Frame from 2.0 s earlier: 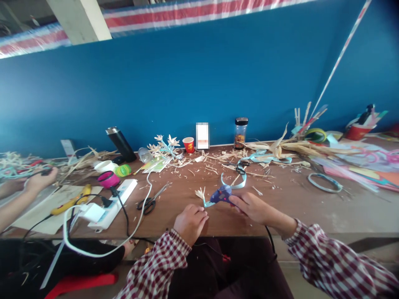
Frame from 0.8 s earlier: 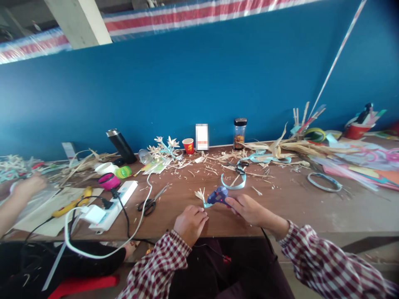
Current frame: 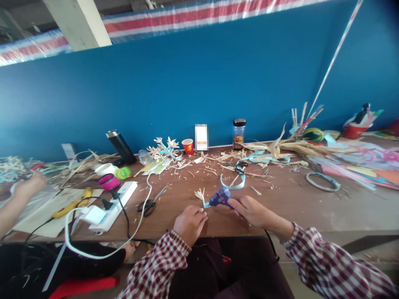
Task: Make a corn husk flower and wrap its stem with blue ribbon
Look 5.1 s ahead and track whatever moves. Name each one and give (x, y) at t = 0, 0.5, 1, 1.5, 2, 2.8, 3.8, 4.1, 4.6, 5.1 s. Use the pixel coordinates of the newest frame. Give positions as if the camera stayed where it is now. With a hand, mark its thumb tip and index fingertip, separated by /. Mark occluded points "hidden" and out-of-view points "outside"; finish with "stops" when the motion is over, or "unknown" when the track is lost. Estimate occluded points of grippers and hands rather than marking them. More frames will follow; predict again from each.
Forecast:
blue hot glue gun: (223, 197) (224, 195) (223, 195) (220, 195) (223, 195) (220, 197) (247, 187) (313, 178) (324, 180) (328, 182)
right hand: (229, 199)/(237, 213) (230, 197)/(237, 213) (230, 197)/(237, 212) (228, 196)/(234, 211) (231, 198)/(237, 213) (228, 199)/(236, 214) (261, 194)/(257, 190) (325, 186)/(325, 182) (320, 180)/(332, 175) (213, 198)/(213, 196)

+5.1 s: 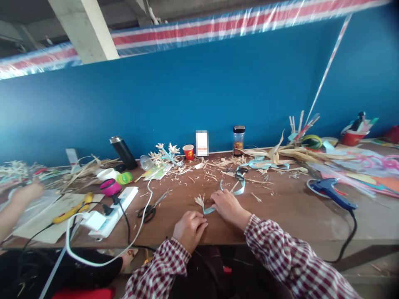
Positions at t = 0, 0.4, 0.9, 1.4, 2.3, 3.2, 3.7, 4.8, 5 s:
corn husk flower with blue ribbon: (202, 204) (203, 202) (204, 196) (201, 188) (205, 179) (208, 170) stops
left hand: (206, 223)/(207, 223) (205, 206)/(201, 209) (206, 198)/(202, 198) (203, 189)/(202, 189) (209, 177)/(208, 181) (210, 171)/(209, 174) stops
right hand: (213, 204)/(213, 202) (213, 203)/(213, 206) (215, 199)/(214, 200) (222, 186)/(214, 194) (216, 179)/(216, 182) (215, 171)/(216, 176) (215, 172)/(215, 177) stops

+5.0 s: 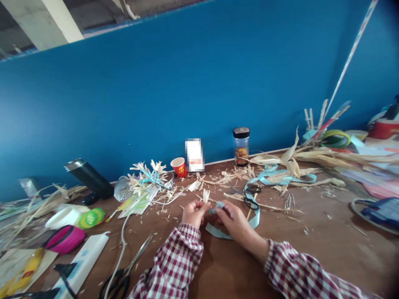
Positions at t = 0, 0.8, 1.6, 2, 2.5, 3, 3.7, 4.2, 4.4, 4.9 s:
left hand: (210, 201)/(207, 206) (210, 202)/(209, 205) (213, 204)/(210, 208) (213, 205)/(209, 207) (212, 204)/(209, 207) (214, 205)/(209, 208) (211, 201)/(212, 206) (217, 209)/(214, 210) stops
right hand: (217, 209)/(216, 214) (216, 210)/(220, 210) (217, 207)/(217, 215) (217, 212)/(218, 220) (217, 212)/(215, 218) (217, 211)/(218, 216) (217, 209)/(221, 203) (218, 207)/(220, 206) stops

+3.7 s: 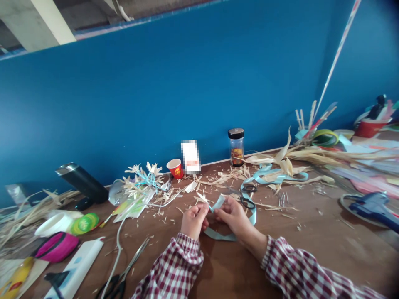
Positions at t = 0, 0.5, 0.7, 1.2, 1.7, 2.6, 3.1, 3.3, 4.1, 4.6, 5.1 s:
left hand: (207, 202)/(209, 207) (213, 209)/(211, 210) (212, 210)/(212, 210) (212, 210)/(211, 210) (213, 210)/(212, 211) (213, 209)/(213, 210) (213, 210)/(212, 210) (212, 210)/(212, 211) (212, 207)/(212, 205) stops
right hand: (213, 209)/(217, 203) (214, 207)/(216, 206) (215, 206)/(217, 208) (215, 206)/(219, 207) (214, 210)/(217, 206) (215, 206)/(217, 205) (214, 208)/(214, 209) (214, 209)/(214, 212) (215, 207)/(215, 214) (215, 207)/(216, 214) (216, 207)/(216, 206)

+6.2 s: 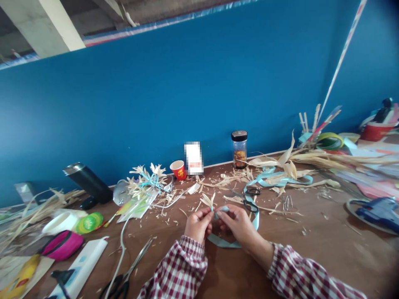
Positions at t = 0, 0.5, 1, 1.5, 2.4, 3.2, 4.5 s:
blue hot glue gun: (381, 212) (381, 212) (381, 212) (381, 212) (381, 212) (373, 195) (398, 179)
corn husk flower with blue ribbon: (209, 203) (209, 203) (210, 203) (209, 202) (205, 207) (199, 211) (201, 218)
left hand: (216, 210)/(214, 208) (214, 209)/(212, 208) (215, 211)/(212, 210) (214, 211)/(212, 210) (211, 210)/(210, 211) (207, 216)/(205, 216) (205, 223)/(201, 218)
right hand: (218, 211)/(216, 214) (218, 212)/(217, 215) (218, 213)/(218, 217) (219, 212)/(218, 217) (222, 210)/(221, 214) (369, 204)/(363, 198) outside/(388, 214)

